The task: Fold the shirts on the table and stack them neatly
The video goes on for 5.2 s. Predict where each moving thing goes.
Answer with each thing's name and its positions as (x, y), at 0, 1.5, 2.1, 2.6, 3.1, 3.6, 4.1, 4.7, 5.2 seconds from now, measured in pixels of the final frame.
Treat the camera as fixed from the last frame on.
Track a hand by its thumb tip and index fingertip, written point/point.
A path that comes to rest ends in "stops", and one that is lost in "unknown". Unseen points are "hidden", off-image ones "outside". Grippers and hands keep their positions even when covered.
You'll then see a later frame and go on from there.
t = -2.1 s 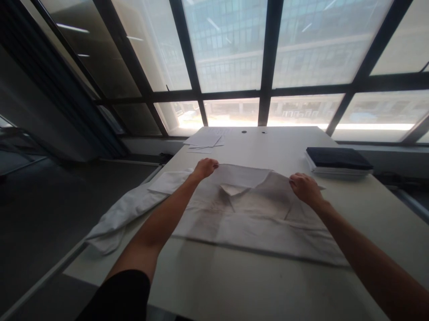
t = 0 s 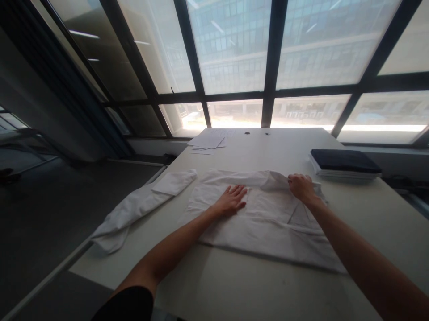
left hand: (243, 200)/(246, 189) (223, 175)/(225, 169) (205, 175)/(204, 175) (197, 202)/(201, 202) (224, 195)/(229, 187) (246, 195)/(246, 185) (214, 190)/(213, 182) (241, 196)/(237, 184) (266, 205)/(264, 193)
right hand: (291, 180)/(289, 182) (292, 179)/(291, 183) (299, 193)/(296, 193) (313, 212)/(302, 211) (300, 200)/(293, 195) (277, 197)/(280, 188) (303, 198)/(308, 190) (304, 199)/(309, 191) (314, 200)/(320, 190)

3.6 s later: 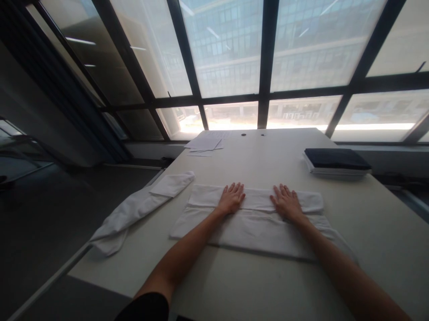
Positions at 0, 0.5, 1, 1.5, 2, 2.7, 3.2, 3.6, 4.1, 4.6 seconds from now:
white shirt: (257, 218) (255, 222) (257, 222) (256, 219) (248, 217) (247, 217) (249, 216) (249, 218) (248, 217) (236, 216)
left hand: (243, 194)/(243, 186) (211, 191)/(210, 183) (238, 196)/(234, 184) (262, 204)/(260, 192) (261, 202)/(261, 192) (261, 201)/(261, 192) (279, 218)/(277, 203) (279, 221)/(278, 205) (279, 220)/(280, 206) (271, 197)/(277, 197)
right hand: (273, 196)/(276, 187) (298, 196)/(303, 188) (299, 197)/(304, 189) (308, 197)/(313, 188) (280, 201)/(282, 191) (315, 194)/(325, 190) (331, 205)/(330, 208) (319, 205)/(322, 210) (317, 208)/(309, 199) (279, 202)/(279, 190)

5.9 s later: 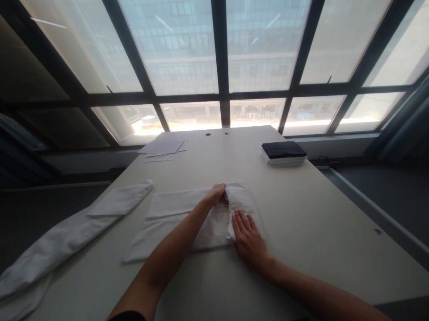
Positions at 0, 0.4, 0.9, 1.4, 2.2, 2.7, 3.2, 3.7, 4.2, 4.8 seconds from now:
white shirt: (200, 219) (200, 219) (198, 218) (199, 219) (199, 219) (198, 219) (204, 216) (217, 212) stops
left hand: (230, 182)/(229, 187) (243, 191)/(246, 183) (244, 196)/(241, 186) (240, 198)/(242, 186) (228, 192)/(225, 183) (227, 190)/(226, 184) (236, 188)/(236, 182) (239, 192)/(236, 181) (175, 208)/(172, 200) (167, 221)/(160, 227)
right hand: (238, 237)/(231, 216) (229, 244)/(232, 217) (230, 264)/(225, 237) (237, 189)/(238, 182) (226, 219)/(230, 201) (225, 231)/(228, 210) (234, 228)/(235, 207) (244, 225)/(246, 206) stops

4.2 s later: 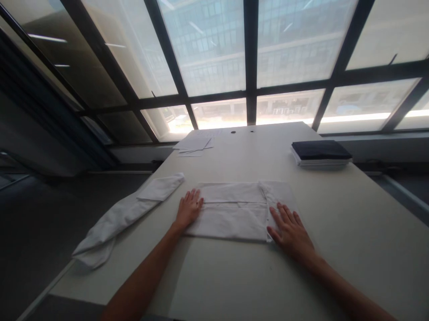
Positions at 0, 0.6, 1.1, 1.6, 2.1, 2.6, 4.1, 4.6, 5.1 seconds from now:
white shirt: (240, 210) (239, 211) (240, 209) (258, 210) stops
left hand: (202, 199)/(199, 192) (194, 211)/(189, 215) (198, 204)/(198, 198) (243, 217)/(244, 199) (253, 214)/(253, 201) (230, 239)/(238, 214) (217, 234)/(230, 225) (243, 203)/(240, 191) (253, 194)/(254, 184)

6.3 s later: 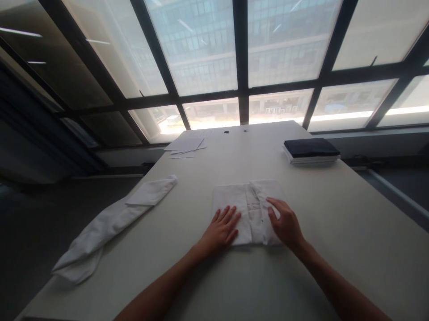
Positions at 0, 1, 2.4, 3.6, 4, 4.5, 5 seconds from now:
white shirt: (251, 212) (254, 211) (249, 213) (229, 213) (227, 213) stops
left hand: (238, 232)/(241, 215) (265, 222)/(266, 205) (253, 204)/(251, 191) (223, 205)/(226, 202) (218, 208)/(219, 207) (214, 200)/(213, 204) (233, 211)/(232, 197)
right hand: (271, 209)/(264, 201) (281, 204)/(277, 205) unknown

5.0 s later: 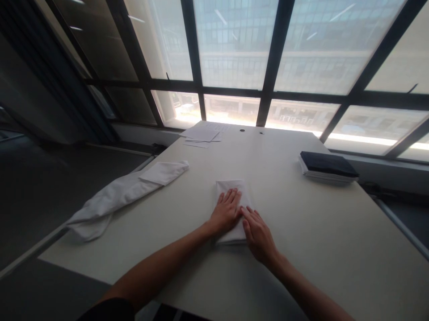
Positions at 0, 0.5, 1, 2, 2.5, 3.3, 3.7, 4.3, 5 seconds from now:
white shirt: (233, 211) (236, 213) (234, 212) (232, 211) (257, 211) (259, 210) (258, 208) (258, 207) (255, 207)
left hand: (240, 208)/(241, 193) (241, 208)/(240, 192) (244, 214)/(245, 199) (222, 187)/(224, 182) (230, 194)/(233, 187) (239, 209)/(243, 195) (240, 209)/(244, 197) (242, 206)/(244, 196) (277, 216)/(284, 198)
right hand: (242, 223)/(236, 207) (237, 188)/(240, 180) (257, 185)/(255, 181) (243, 241)/(226, 229) (293, 214)/(292, 206) (291, 206)/(292, 200) (282, 199)/(288, 191) (285, 199)/(289, 193) (270, 195)/(269, 187)

